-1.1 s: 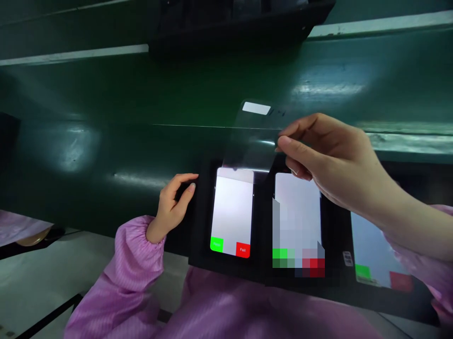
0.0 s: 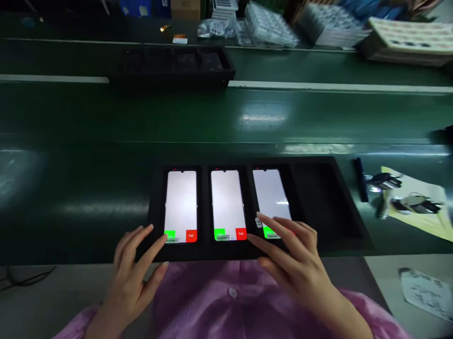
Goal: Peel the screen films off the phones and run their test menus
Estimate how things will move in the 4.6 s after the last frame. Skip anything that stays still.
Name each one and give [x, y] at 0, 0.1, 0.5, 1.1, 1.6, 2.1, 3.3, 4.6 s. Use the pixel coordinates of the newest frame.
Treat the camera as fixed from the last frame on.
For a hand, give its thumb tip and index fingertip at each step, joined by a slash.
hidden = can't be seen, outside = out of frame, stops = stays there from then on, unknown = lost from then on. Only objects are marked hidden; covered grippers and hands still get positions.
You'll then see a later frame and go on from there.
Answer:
left hand: [159, 261]/[165, 240] [161, 257]/[167, 235] [170, 225]/[162, 198] [170, 233]/[173, 217] [175, 211]/[165, 188] [179, 211]/[173, 193] [150, 254]/[154, 231] [171, 223]/[166, 200]
right hand: [259, 250]/[249, 237] [280, 249]/[268, 237] [248, 220]/[243, 207] [279, 223]/[268, 209] [281, 203]/[275, 193] [261, 200]/[254, 193] [275, 256]/[268, 236] [301, 222]/[284, 210]

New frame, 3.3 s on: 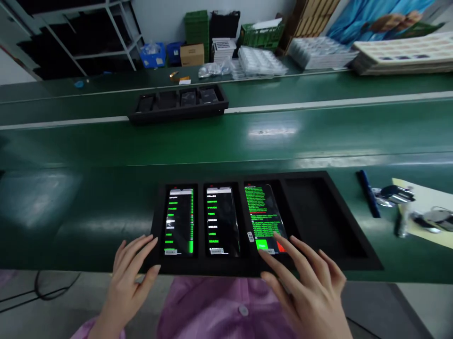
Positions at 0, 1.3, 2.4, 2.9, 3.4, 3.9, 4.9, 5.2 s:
left hand: [152, 263]/[155, 241] [170, 234]/[166, 213] [173, 241]/[167, 219] [170, 260]/[166, 237] unknown
right hand: [263, 269]/[258, 250] [289, 235]/[273, 224] [284, 248]/[274, 233] [283, 246]/[275, 233] [285, 244]/[276, 236] [272, 237]/[265, 223] [232, 246]/[228, 237] [233, 247]/[229, 237]

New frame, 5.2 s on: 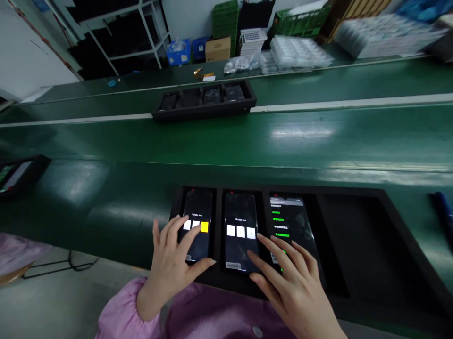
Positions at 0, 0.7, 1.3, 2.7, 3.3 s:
left hand: [210, 254]/[198, 225] [201, 255]/[183, 228] [211, 274]/[201, 240] [176, 266]/[167, 241] [180, 268]/[177, 246]
right hand: [255, 267]/[250, 253] [256, 266]/[250, 252] [257, 265]/[250, 252] [255, 279]/[249, 255] [363, 297]/[330, 278]

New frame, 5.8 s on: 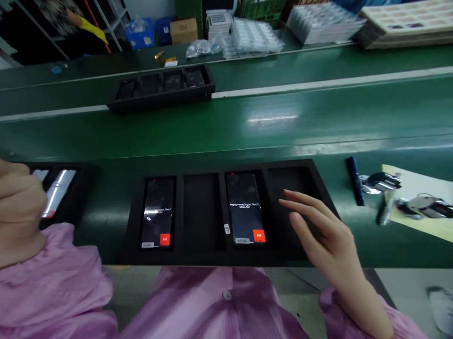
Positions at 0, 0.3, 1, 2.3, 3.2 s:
smartphone: hidden [177, 194] [199, 211] stops
right hand: [291, 213]/[279, 202] [279, 210]/[268, 203] [264, 229]/[253, 219] [208, 272]/[207, 243] [235, 199]/[238, 190]

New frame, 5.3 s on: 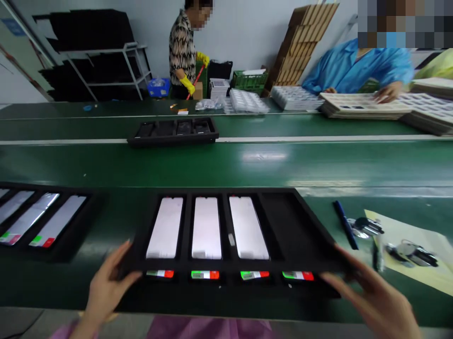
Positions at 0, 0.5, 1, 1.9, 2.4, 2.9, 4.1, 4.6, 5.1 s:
black foam tray with three phones: [235, 231] [272, 160] stops
smartphone: [165, 227] [187, 155] stops
smartphone: [207, 227] [272, 161] stops
smartphone: [248, 227] [273, 161] stops
clear screen film: hidden [289, 242] [289, 242] hidden hidden [271, 266] [277, 245] stops
clear screen film: hidden [244, 242] [244, 242] [244, 242] [244, 242] [244, 242] [236, 303] [206, 270] [238, 208]
left hand: [138, 262]/[128, 243] [166, 214]/[164, 205] [220, 214]/[215, 219] [238, 242]/[225, 220] [245, 259]/[232, 223] [240, 260]/[253, 276] [213, 328]/[230, 336] [166, 258]/[178, 258] [138, 231]/[143, 221]

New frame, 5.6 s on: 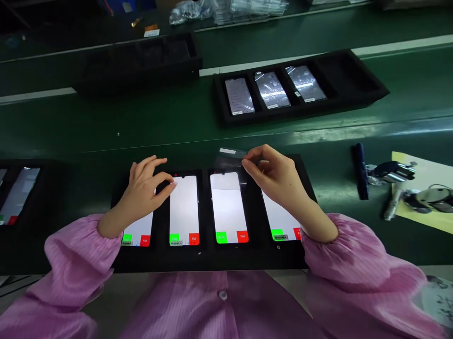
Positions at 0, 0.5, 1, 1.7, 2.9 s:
clear screen film: [231, 168] [230, 171] [220, 211] stops
clear screen film: [184, 210] [184, 210] [170, 262] [185, 185] [195, 178]
left hand: [173, 182]/[173, 181] [174, 181]/[174, 185] [126, 265]/[143, 270] [129, 180]/[133, 182] [163, 224]/[179, 213]

